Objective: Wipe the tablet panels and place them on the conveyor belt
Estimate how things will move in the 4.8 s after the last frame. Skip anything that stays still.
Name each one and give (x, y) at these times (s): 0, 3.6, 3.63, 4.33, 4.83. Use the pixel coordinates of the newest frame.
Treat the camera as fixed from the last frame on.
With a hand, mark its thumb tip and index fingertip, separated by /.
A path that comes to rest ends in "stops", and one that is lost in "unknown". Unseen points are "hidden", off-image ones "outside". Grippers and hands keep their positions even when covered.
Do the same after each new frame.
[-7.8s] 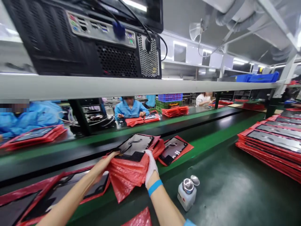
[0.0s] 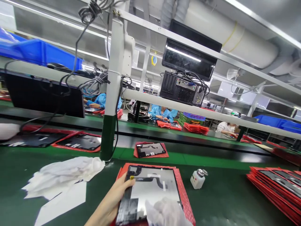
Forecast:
black tablet panel with silver back: (150, 193) (159, 193) (160, 192) (147, 189) (148, 188)
red bubble sleeve: (184, 195) (136, 166) (136, 168) (152, 160) (151, 215)
white wiping cloth: (158, 212) (167, 168) (169, 167) (166, 176) (171, 180)
left hand: (141, 177)/(140, 168) (139, 170)/(140, 166) (139, 170)/(140, 166) (135, 174)/(135, 165) (135, 174)/(132, 164)
right hand: (155, 198)/(145, 193) (158, 166)/(163, 168) (160, 165)/(165, 167) (150, 186)/(153, 178) (175, 178)/(169, 172)

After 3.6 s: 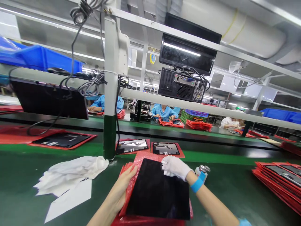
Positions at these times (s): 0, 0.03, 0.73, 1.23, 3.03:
black tablet panel with silver back: (160, 190) (161, 189) (148, 186) (149, 186) (155, 145)
red bubble sleeve: (137, 164) (137, 166) (152, 158) (152, 211) (193, 149)
white wiping cloth: (167, 165) (169, 164) (167, 173) (173, 177) (184, 182)
left hand: (140, 168)/(141, 164) (140, 168)/(141, 164) (136, 172)/(136, 163) (135, 172)/(133, 162) (148, 147)/(144, 146)
right hand: (159, 164)/(164, 165) (161, 163)/(166, 165) (152, 183)/(154, 176) (176, 175)/(170, 169) (183, 176)/(178, 178)

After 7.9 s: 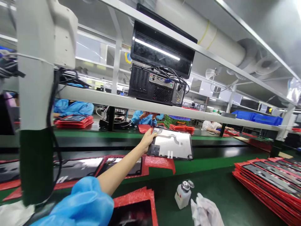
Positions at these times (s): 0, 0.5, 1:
black tablet panel with silver back: (171, 144) (162, 163) (158, 165)
white wiping cloth: (198, 207) (193, 195) (189, 187)
left hand: (159, 131)/(159, 130) (155, 147)/(153, 146) unknown

